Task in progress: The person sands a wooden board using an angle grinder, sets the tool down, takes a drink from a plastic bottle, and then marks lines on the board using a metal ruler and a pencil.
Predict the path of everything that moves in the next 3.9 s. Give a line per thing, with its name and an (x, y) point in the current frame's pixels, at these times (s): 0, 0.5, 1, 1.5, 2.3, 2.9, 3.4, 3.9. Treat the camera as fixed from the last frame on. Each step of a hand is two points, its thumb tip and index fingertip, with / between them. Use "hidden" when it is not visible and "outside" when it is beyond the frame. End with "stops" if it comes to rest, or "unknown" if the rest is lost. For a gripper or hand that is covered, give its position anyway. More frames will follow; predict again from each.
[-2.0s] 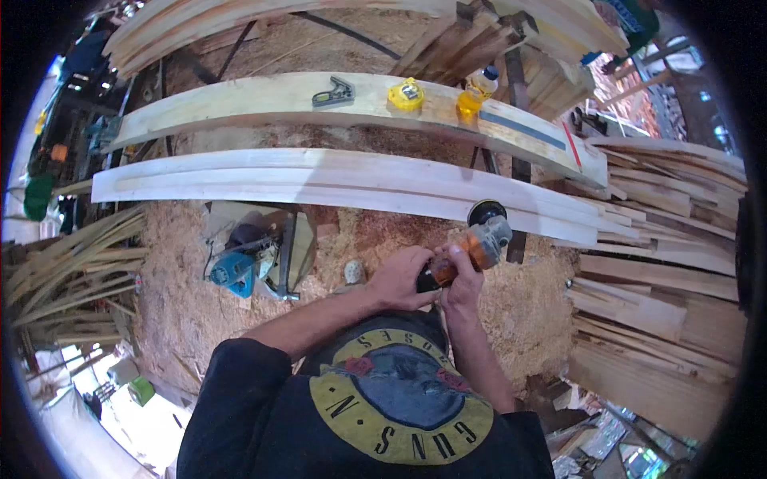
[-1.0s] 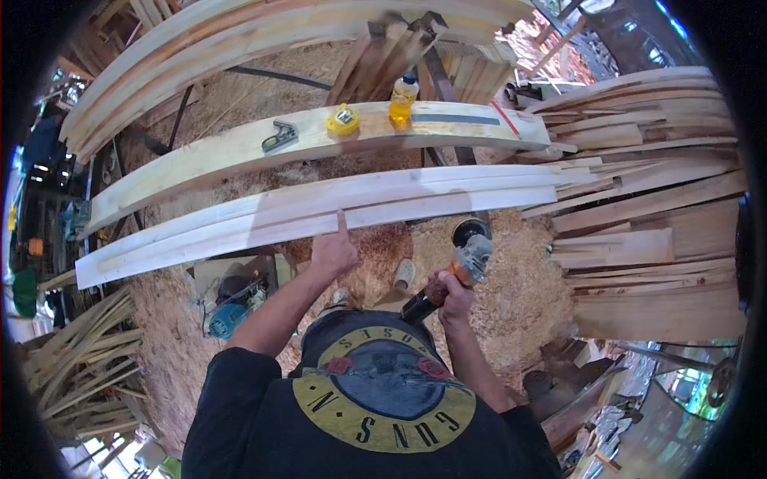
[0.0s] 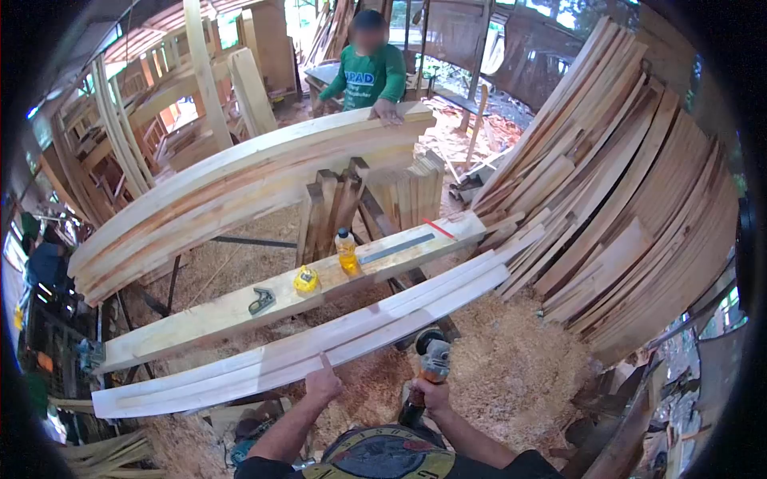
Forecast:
orange and black angle grinder: (428, 381) (427, 381) (421, 380) (393, 358) (418, 374) (417, 377) (416, 375) (419, 381)
left hand: (336, 381)/(318, 353) (336, 379)/(317, 353) (391, 421)/(391, 405) (394, 412)/(387, 390) outside (359, 411)/(358, 400) (336, 436)/(332, 429) (342, 442)/(343, 438)
right hand: (416, 381)/(416, 382) (413, 385)/(414, 384) (409, 384)/(408, 383) (380, 375)/(377, 363) (403, 383)/(407, 375) (404, 384)/(405, 379) (401, 385)/(404, 382) (404, 390)/(406, 388)

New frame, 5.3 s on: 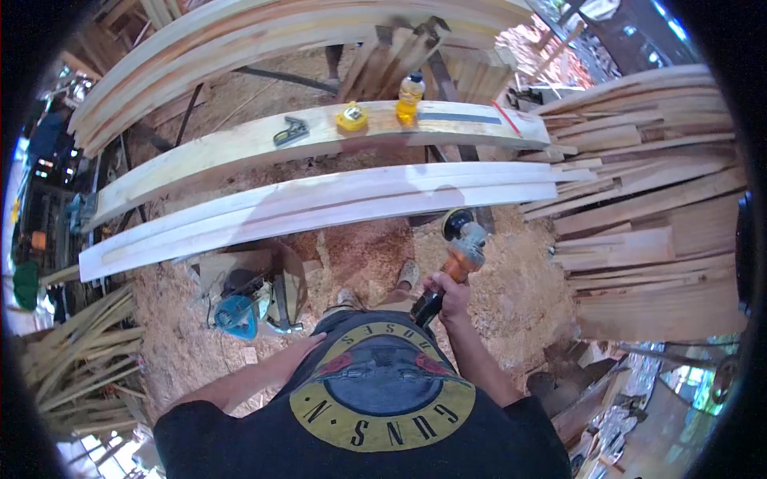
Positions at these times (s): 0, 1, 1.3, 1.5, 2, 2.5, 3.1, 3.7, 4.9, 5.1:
left hand: (321, 351)/(328, 341) (321, 342)/(334, 342) (323, 337)/(335, 337) (323, 335)/(335, 336) (324, 333)/(336, 335) (324, 332)/(336, 336) (323, 332)/(336, 338) (318, 342)/(334, 349) (316, 347)/(328, 342) (324, 352)/(337, 351)

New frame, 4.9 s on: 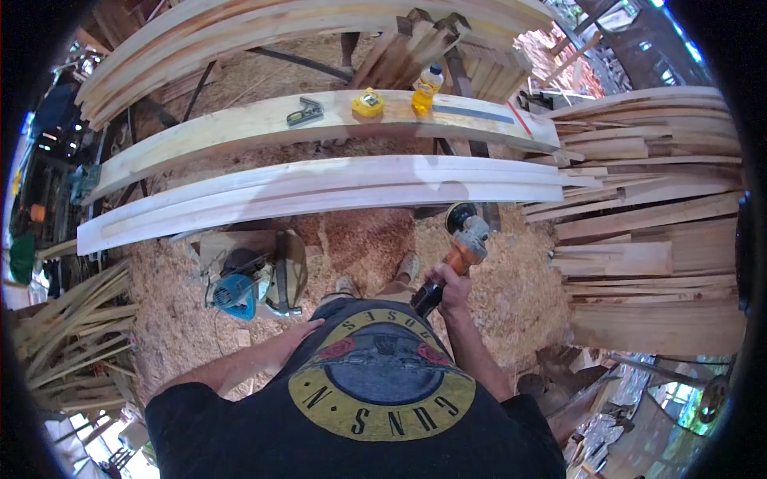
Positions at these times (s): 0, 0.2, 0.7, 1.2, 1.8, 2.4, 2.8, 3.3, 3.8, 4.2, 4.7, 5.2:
orange and black angle grinder: (454, 261) (455, 261) (460, 229) (457, 231) (461, 228) (428, 235) (409, 226) (403, 221) (404, 222) (402, 221) (414, 221) (411, 218)
left hand: (317, 330)/(329, 326) (327, 336)/(338, 335) (381, 275)/(385, 259) (406, 277)/(411, 265) (394, 261)/(392, 243) (294, 158)/(287, 160) stops
right hand: (440, 265)/(442, 265) (440, 265)/(442, 265) (448, 227)/(443, 228) (449, 226)/(437, 228) (446, 229)/(445, 231) (414, 244)/(423, 236) (396, 231)/(410, 225) (392, 225)/(406, 222) (393, 226)/(407, 224) (390, 227)/(405, 224) (398, 224)/(412, 222) (397, 222)/(411, 220)

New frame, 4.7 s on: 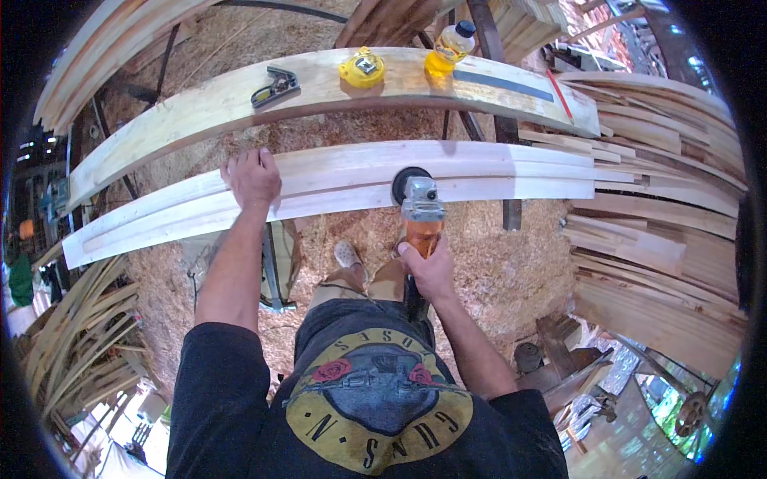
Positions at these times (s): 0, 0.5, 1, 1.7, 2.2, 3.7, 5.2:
orange and black angle grinder: (422, 237) (417, 235) (437, 234) (474, 231) (457, 229) (551, 222) (575, 216)
left hand: (264, 151)/(261, 154) (265, 151)/(261, 155) (266, 151)/(262, 154) (265, 151)/(261, 154) (263, 151)/(258, 154) (257, 152)/(247, 158) (252, 154)/(242, 159)
right hand: (401, 246)/(419, 235) (400, 243)/(418, 232) (419, 240)/(440, 229) (459, 232)/(470, 229) (445, 238)/(460, 226) (544, 220)/(544, 222) (570, 216)/(567, 215)

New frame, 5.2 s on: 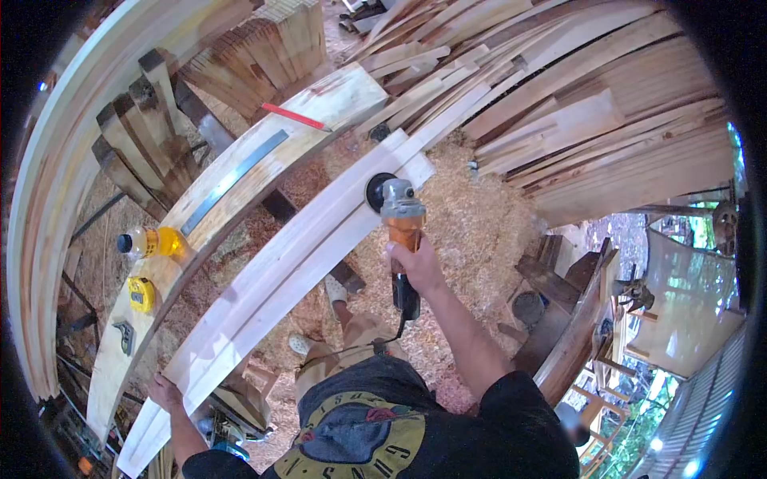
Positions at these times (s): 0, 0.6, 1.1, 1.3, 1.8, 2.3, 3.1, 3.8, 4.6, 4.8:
orange and black angle grinder: (404, 234) (397, 233) (396, 237) (408, 223) (402, 227) (352, 292) (361, 281) (310, 331) (263, 433) (234, 437)
left hand: (155, 372)/(156, 374) (155, 372)/(155, 373) (156, 372)/(156, 373) (155, 373)/(156, 373) (155, 373)/(156, 375) (155, 372)/(156, 375) (155, 372)/(157, 374) (246, 392)/(242, 382) (279, 460)/(282, 428) (272, 462)/(264, 425)
right hand: (391, 245)/(398, 236) (386, 244)/(391, 243) (382, 250)/(390, 244) (395, 233)/(400, 229) (389, 239)/(395, 233) (340, 308)/(355, 287) (349, 297)/(358, 282) (298, 348)/(301, 329) (257, 445)/(248, 429) (234, 454)/(223, 436)

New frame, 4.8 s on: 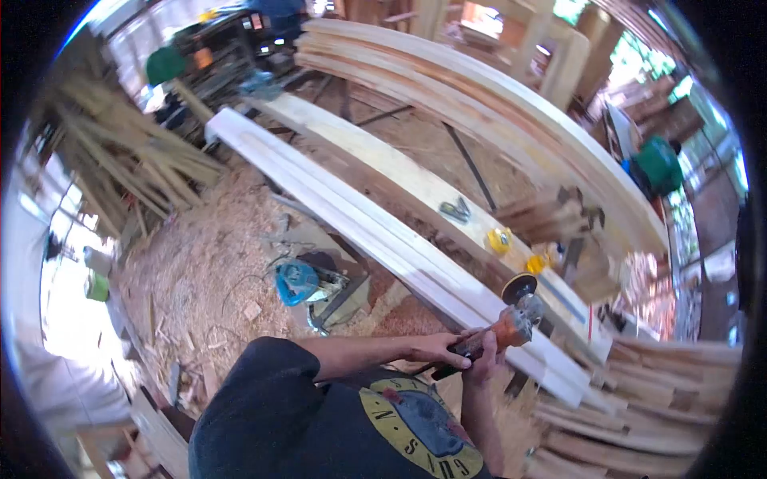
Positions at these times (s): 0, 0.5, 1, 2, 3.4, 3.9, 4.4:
orange and black angle grinder: (497, 334) (383, 315) (198, 424) outside hidden hidden hidden
left hand: (467, 366)/(471, 354) (401, 356)/(396, 349) (223, 429)/(221, 437) outside (415, 368)/(411, 352) (422, 321)/(417, 310) (396, 303)/(393, 297)
right hand: (488, 334)/(492, 325) (403, 329)/(393, 317) (412, 380)/(410, 379) (376, 405)/(385, 399) (407, 409)/(403, 404) (418, 381)/(411, 379) (396, 286)/(387, 281)

